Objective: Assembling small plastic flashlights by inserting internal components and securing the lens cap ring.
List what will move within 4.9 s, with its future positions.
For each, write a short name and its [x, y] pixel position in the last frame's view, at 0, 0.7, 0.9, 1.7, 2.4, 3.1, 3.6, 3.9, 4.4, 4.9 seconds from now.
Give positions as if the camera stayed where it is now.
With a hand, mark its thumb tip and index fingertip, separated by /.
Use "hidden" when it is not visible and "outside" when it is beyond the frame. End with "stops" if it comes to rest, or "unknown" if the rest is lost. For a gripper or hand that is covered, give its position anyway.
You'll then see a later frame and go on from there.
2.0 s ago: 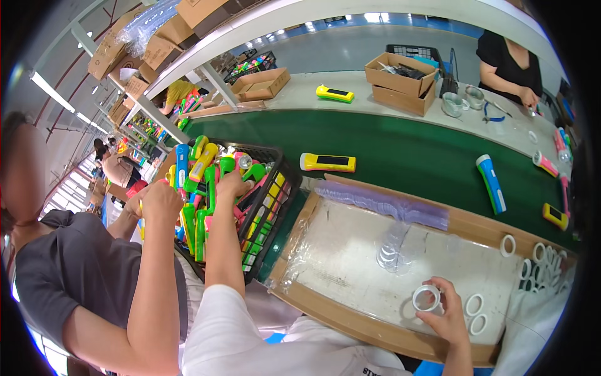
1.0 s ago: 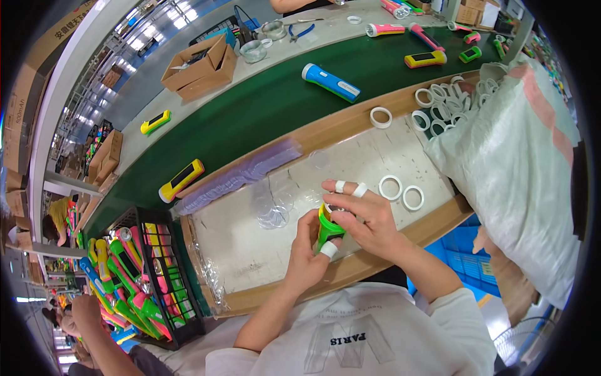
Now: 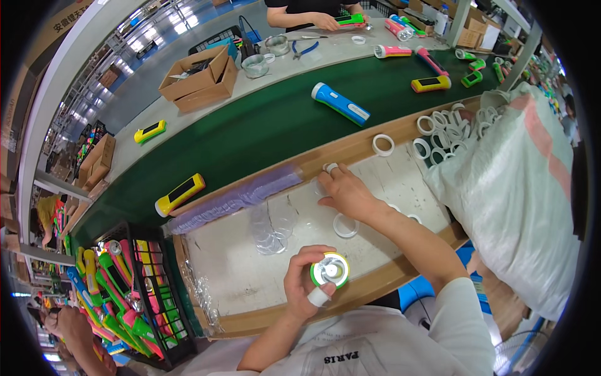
green and yellow flashlight: [326, 273] [333, 269] [332, 269] [334, 274] [332, 271] [353, 276] [358, 280] [358, 281] [355, 277] [360, 275]
white plastic ring: [392, 211] [392, 211] [392, 211] [387, 211] [353, 266] [358, 277] [383, 283] [388, 284] [377, 277] [383, 276]
clear plastic lens: hidden [342, 264] [342, 265] [346, 268] [347, 266] [369, 276] hidden hidden hidden hidden
left hand: [336, 284]/[321, 256] [352, 283]/[331, 246] [352, 286]/[332, 248] [354, 285]/[334, 252] [352, 278]/[333, 249] [358, 287]/[367, 279] [381, 294]/[382, 293] [379, 295]/[383, 293] [379, 294]/[378, 286] [371, 289]/[374, 289]
right hand: [324, 197]/[322, 179] [357, 280]/[348, 265] [352, 284]/[345, 267] [389, 231]/[394, 217] [357, 294]/[354, 268] [368, 306]/[364, 262] [395, 292]/[375, 268] [395, 297]/[388, 262] [390, 293]/[378, 267] [389, 297]/[388, 259]

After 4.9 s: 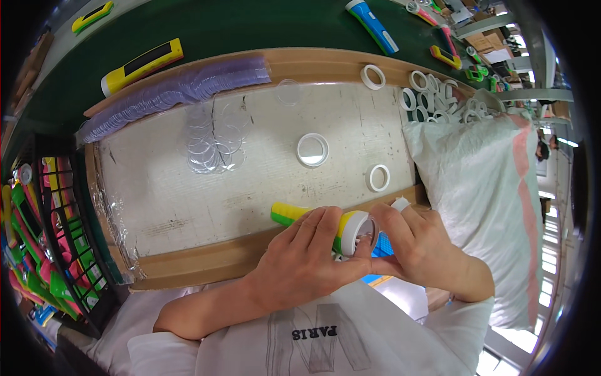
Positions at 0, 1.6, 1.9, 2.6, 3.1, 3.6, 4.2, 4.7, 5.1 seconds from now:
green and yellow flashlight: [319, 223] [321, 125] [301, 35] outside stops
pink and yellow flashlight: hidden hidden hidden hidden hidden [35, 191] [281, 200] [286, 256] [288, 248]
white plastic ring: [358, 234] [348, 117] [334, 29] outside stops
white plastic ring: [378, 178] hidden [371, 184] [312, 191] [306, 190] [354, 149] [372, 151] stops
clear plastic lens: hidden [308, 124] [315, 35] hidden hidden hidden hidden hidden hidden
left hand: [341, 247]/[348, 249] [318, 159]/[302, 108] [295, 62]/[300, 16] [281, 111]/[286, 96] [177, 168]/[182, 149] [41, 206]/[33, 194] [284, 229]/[277, 169] [313, 287]/[282, 224] [311, 280]/[284, 227]
right hand: [363, 260]/[373, 216] [371, 149]/[373, 135] [364, 191]/[377, 176] [312, 213]/[316, 190] [312, 206]/[309, 199] [352, 166]/[355, 152] [336, 152]/[317, 126] [280, 307]/[296, 224] [286, 118]/[288, 99]

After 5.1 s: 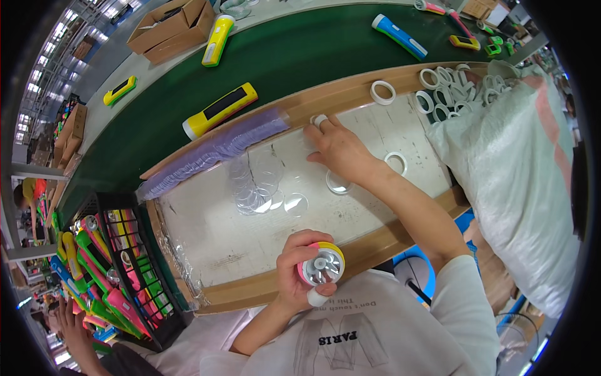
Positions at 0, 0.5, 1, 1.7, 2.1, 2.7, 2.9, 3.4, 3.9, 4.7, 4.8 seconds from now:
pink and yellow flashlight: [318, 266] [323, 256] [321, 247] [328, 248] [342, 238] [355, 244] [358, 244] [359, 245] [368, 245] [351, 220] [340, 205]
white plastic ring: [395, 164] [395, 164] [395, 164] [366, 243] [358, 251] [367, 273] [364, 272] [369, 266] [389, 256] [371, 211] [355, 185]
clear plastic lens: hidden [331, 247] [333, 251] [343, 252] [358, 250] hidden hidden hidden [385, 260] [371, 222] [362, 196]
left hand: [341, 292]/[313, 249] [346, 280]/[314, 234] [353, 264]/[321, 231] [363, 268]/[341, 230] [348, 257]/[340, 230] [368, 278]/[368, 279] [369, 279]/[365, 281] [366, 281]/[362, 280] [370, 268]/[365, 273] [362, 244]/[353, 210] [360, 235]/[348, 200]
right hand: [313, 152]/[311, 136] [333, 223]/[323, 222] [331, 242]/[331, 224] [367, 275]/[372, 246] [345, 284]/[359, 250] [389, 281]/[355, 267] [387, 285]/[357, 271] [387, 282]/[358, 270] [384, 277]/[376, 245] [357, 245]/[378, 205] [354, 219]/[366, 182]

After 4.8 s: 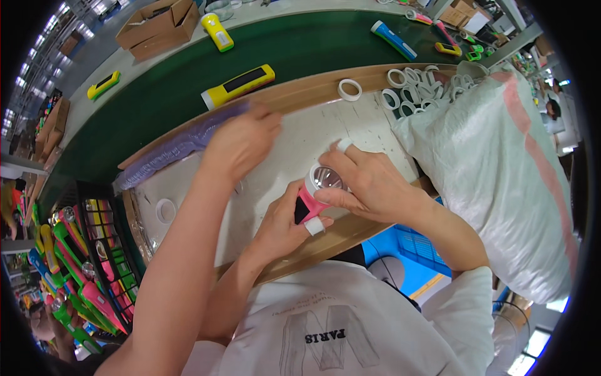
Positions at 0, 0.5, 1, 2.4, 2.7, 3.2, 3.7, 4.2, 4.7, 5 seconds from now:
pink and yellow flashlight: [311, 200] [323, 203] [320, 232] [174, 83] stops
green and pink flashlight: hidden hidden hidden hidden hidden hidden [58, 185] [280, 200] [289, 219] [294, 224]
white plastic ring: [325, 180] [331, 186] [337, 190] [175, 59] stops
white plastic ring: hidden hidden hidden [287, 172] [297, 173] [302, 172] [307, 170] stops
clear plastic lens: hidden hidden hidden hidden [241, 182] [267, 196] [279, 200] [296, 205] [319, 213] [318, 219]
left hand: [327, 219]/[315, 184] [345, 216]/[326, 196] [360, 242]/[347, 196] [244, 169]/[241, 162] [237, 172]/[238, 169] [69, 212]/[56, 207] [72, 191]/[48, 162] [286, 217]/[290, 174] [315, 230]/[281, 188] [317, 241]/[294, 197]
right hand: [319, 198]/[330, 164] [350, 163]/[352, 166] [371, 178]/[353, 164] [293, 191]/[286, 151] [298, 191]/[290, 155] [270, 186]/[268, 188] [249, 187]/[244, 189] [309, 166]/[303, 162] [334, 210]/[320, 216] [319, 204]/[312, 201]

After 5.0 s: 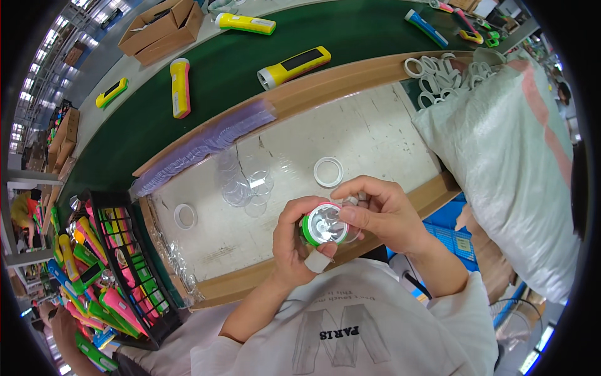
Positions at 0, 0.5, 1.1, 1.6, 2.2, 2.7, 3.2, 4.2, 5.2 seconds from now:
green and pink flashlight: [317, 229] [323, 233] [310, 224] [317, 223] [321, 224] [333, 232] [332, 237] [335, 234] [324, 181]
white plastic ring: [328, 172] [328, 172] [336, 175] [341, 198] [331, 216] [340, 235] [344, 245] [354, 239] hidden
clear plastic lens: [342, 224] [333, 227] [314, 215] [320, 218] [332, 216] [349, 232] [356, 235] [369, 239] hidden
left hand: [341, 246]/[317, 202] [345, 250]/[322, 207] [330, 241]/[302, 198] [336, 239]/[310, 199] [322, 234]/[310, 198] [338, 249]/[347, 229] [355, 256]/[361, 253] [352, 255]/[359, 252] [340, 198]/[321, 175]
right hand: [343, 209]/[335, 205] [332, 220]/[329, 204] [342, 195]/[332, 165] [345, 226]/[339, 182] [333, 247]/[337, 215] [346, 268]/[349, 232] [370, 261]/[338, 238] [374, 259]/[355, 222] [321, 154]/[331, 152]

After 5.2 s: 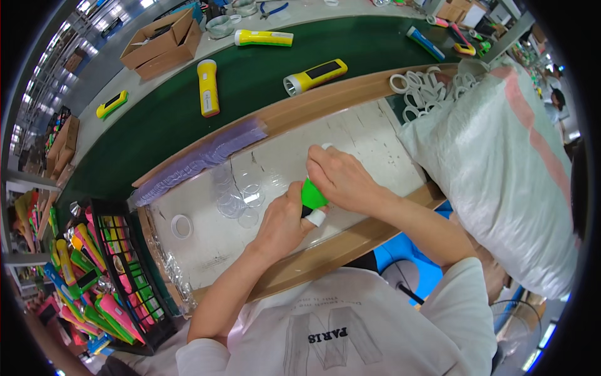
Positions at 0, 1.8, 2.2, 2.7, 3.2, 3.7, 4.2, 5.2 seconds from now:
green and pink flashlight: [312, 196] [278, 76] stops
yellow and pink flashlight: hidden hidden hidden [92, 277] [281, 244] [294, 228] [299, 230] [290, 226]
clear plastic lens: hidden [271, 231] [294, 223] [313, 228] [313, 226] [312, 225] [310, 222] [293, 221]
left hand: [325, 211]/[307, 191] [244, 208]/[242, 199] [93, 178]/[94, 177] [86, 271]/[87, 258] [292, 252]/[277, 224] [313, 243]/[284, 200] [317, 241]/[292, 203] [307, 236]/[277, 204]
right hand: [306, 171]/[315, 169] [291, 202]/[293, 204] [296, 201]/[300, 206] [313, 217]/[318, 220] [297, 160]/[286, 170] [313, 237]/[317, 237] [316, 199]/[317, 208] [342, 168]/[349, 153]

